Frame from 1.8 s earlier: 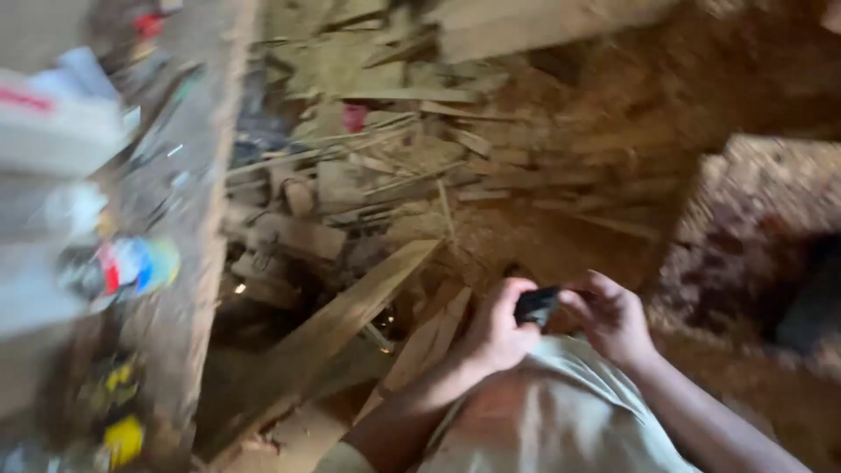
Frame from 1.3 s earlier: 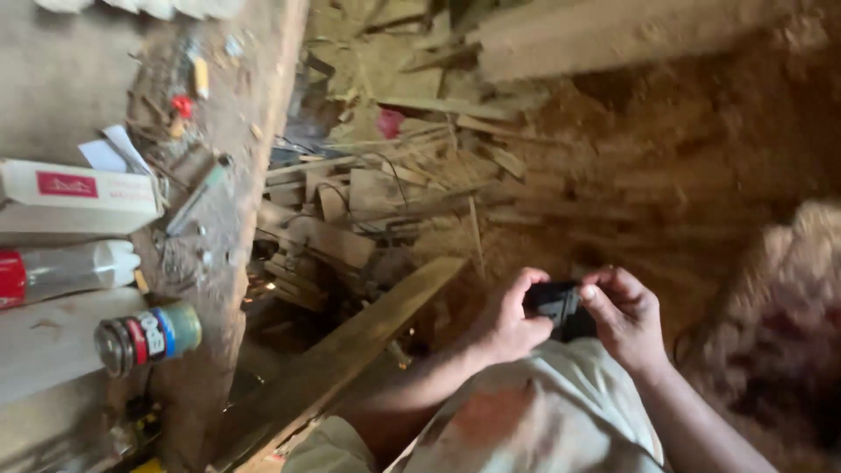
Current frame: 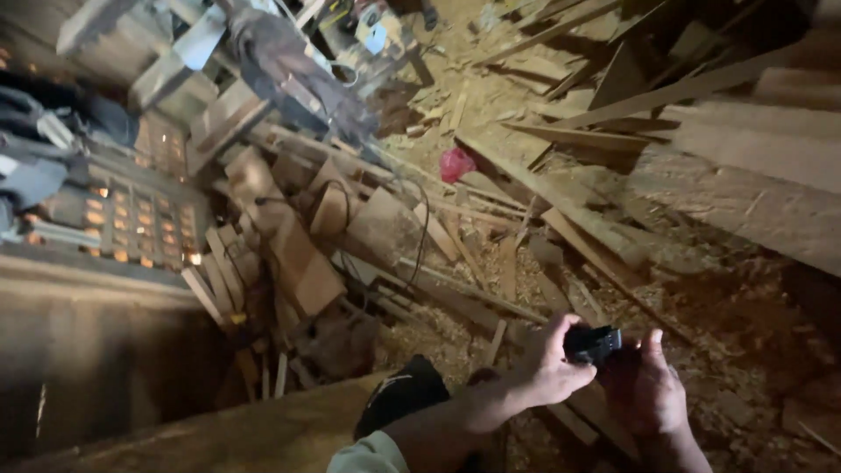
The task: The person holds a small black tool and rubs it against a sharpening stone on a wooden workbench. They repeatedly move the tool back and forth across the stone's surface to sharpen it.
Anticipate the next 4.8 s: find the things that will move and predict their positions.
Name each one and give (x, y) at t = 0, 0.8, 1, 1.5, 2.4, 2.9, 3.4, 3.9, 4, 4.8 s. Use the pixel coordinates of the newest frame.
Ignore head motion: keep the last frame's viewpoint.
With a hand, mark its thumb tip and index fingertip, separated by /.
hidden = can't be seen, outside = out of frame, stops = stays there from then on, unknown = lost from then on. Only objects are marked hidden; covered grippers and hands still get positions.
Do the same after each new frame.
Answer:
small black blade-sharpening jig with blades: (593, 344) (614, 344) (616, 343) (615, 347) (606, 350) (622, 358) (623, 359) (622, 349) stops
left hand: (591, 364)/(586, 329) (605, 368)/(606, 331) (609, 368)/(608, 329) (611, 376)/(607, 335) (602, 373)/(602, 339) (611, 381)/(618, 346) (612, 382)/(620, 352) (615, 376)/(616, 337) (614, 380)/(620, 348) (612, 366)/(616, 340)
right hand: (655, 328)/(603, 331) (645, 340)/(614, 329) (646, 339)/(608, 327) (654, 348)/(626, 337) (642, 347)/(615, 337) (662, 347)/(627, 341) (663, 344)/(625, 343) (663, 346)/(629, 337) (674, 345)/(641, 350) (655, 375)/(639, 328)

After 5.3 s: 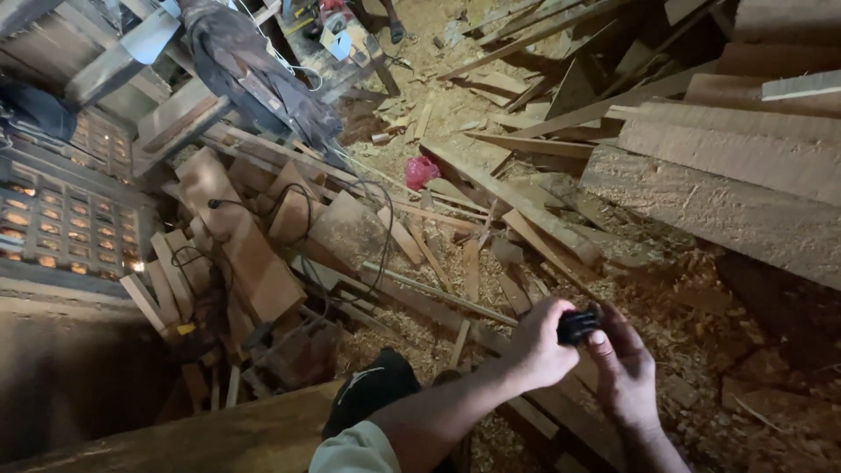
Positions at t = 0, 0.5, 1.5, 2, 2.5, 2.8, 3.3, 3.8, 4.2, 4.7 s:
small black blade-sharpening jig with blades: (577, 326) (564, 314) (578, 329) (578, 331) (578, 333) stops
left hand: (569, 338)/(570, 314) (555, 332)/(557, 301) (569, 349)/(575, 318) (568, 352)/(574, 320) (569, 354)/(575, 321) (575, 354)/(580, 323) (573, 366)/(579, 328) (570, 364)/(579, 324) stops
right hand: (595, 335)/(601, 306) (590, 336)/(587, 304) (603, 326)/(597, 315) (604, 328)/(603, 326) (604, 329)/(606, 329) (607, 331)/(609, 331) (615, 329)/(612, 340) (616, 330)/(601, 341) (617, 328)/(598, 343) (609, 331)/(597, 336)

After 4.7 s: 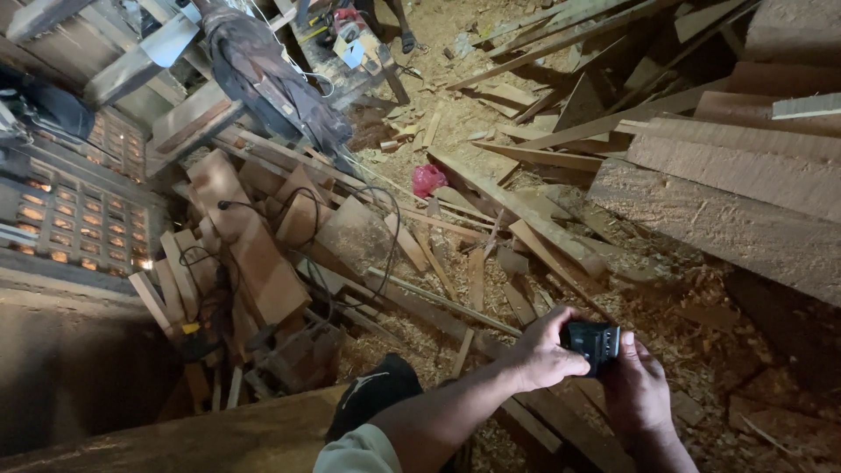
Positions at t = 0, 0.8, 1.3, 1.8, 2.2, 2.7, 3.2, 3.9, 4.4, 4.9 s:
small black blade-sharpening jig with blades: (591, 347) (587, 340) (590, 340) (595, 344) (588, 336) (574, 328) (582, 327) stops
left hand: (585, 370)/(588, 330) (582, 364)/(581, 325) (585, 362)/(588, 327) (583, 363)/(594, 335) (581, 354)/(586, 325) (562, 336)/(569, 315) (563, 338)/(574, 317) (570, 345)/(578, 318) stops
right hand: (620, 341)/(608, 345) (622, 342)/(596, 336) (626, 337)/(596, 334) (629, 337)/(589, 324) (623, 341)/(599, 323) (610, 357)/(599, 317) (601, 355)/(596, 315) (602, 345)/(596, 314) (601, 346)/(596, 313) (600, 351)/(595, 313)

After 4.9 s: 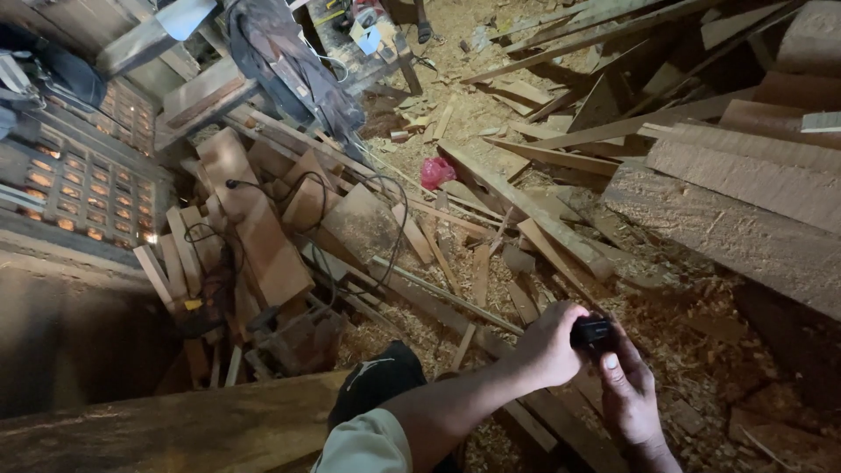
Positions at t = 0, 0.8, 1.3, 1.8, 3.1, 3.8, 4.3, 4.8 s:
small black blade-sharpening jig with blades: (591, 331) (596, 340) (599, 346) (592, 355) (607, 351) (590, 327) (601, 352) (587, 314)
left hand: (578, 346)/(587, 320) (583, 364)/(594, 331) (588, 369)/(597, 333) (581, 373)/(595, 332) (596, 373)/(608, 341) (598, 339)/(599, 306) (606, 355)/(617, 335) (600, 317)/(606, 295)
right hand: (609, 357)/(604, 319) (621, 342)/(616, 341) (625, 346)/(625, 346) (632, 346)/(617, 353) (652, 344)/(603, 329) (647, 347)/(620, 337) (638, 345)/(624, 345) (598, 355)/(604, 332)

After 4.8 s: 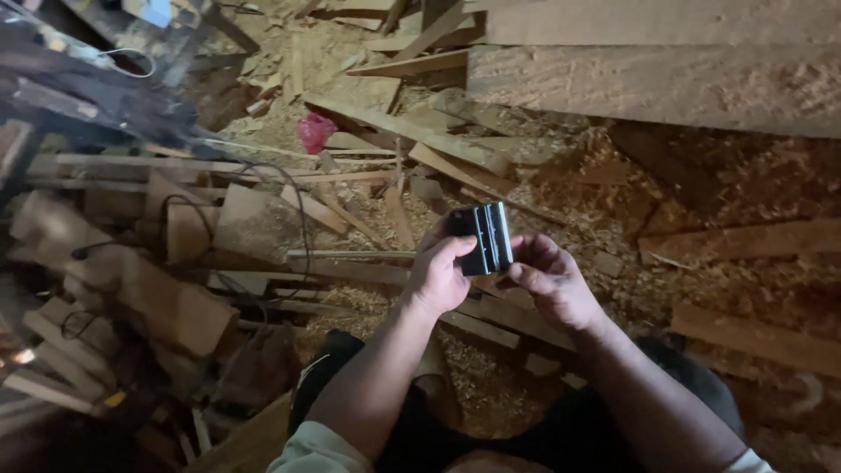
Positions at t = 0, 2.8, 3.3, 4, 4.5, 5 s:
small black blade-sharpening jig with blades: (481, 239) outside outside hidden hidden hidden
left hand: (487, 243)/(487, 216) outside unknown

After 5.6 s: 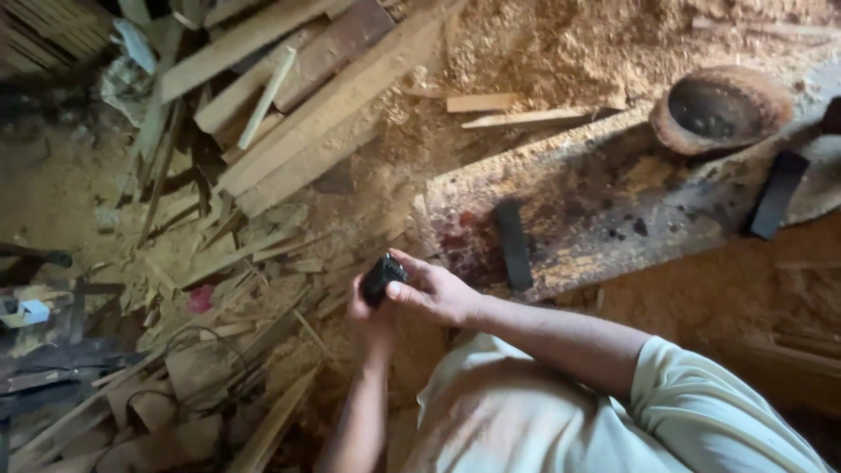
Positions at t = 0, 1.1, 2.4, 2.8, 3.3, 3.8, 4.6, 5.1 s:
small black blade-sharpening jig with blades: (382, 279) (526, 266) (530, 279) (525, 243) (522, 246) (531, 247) (522, 278) (524, 283)
left hand: (398, 280)/(378, 269) (518, 275)/(522, 258) (520, 280)/(525, 272) (514, 247)/(519, 240) (510, 247)/(514, 241) (521, 241)/(521, 236) (512, 262)/(513, 261) (516, 268)/(515, 267)
right hand: (390, 294)/(389, 256) (542, 299)/(549, 268) (543, 300)/(540, 271) (541, 262)/(535, 237) (533, 265)/(528, 242) (531, 260)/(528, 239) (528, 288)/(521, 270) (529, 290)/(522, 274)

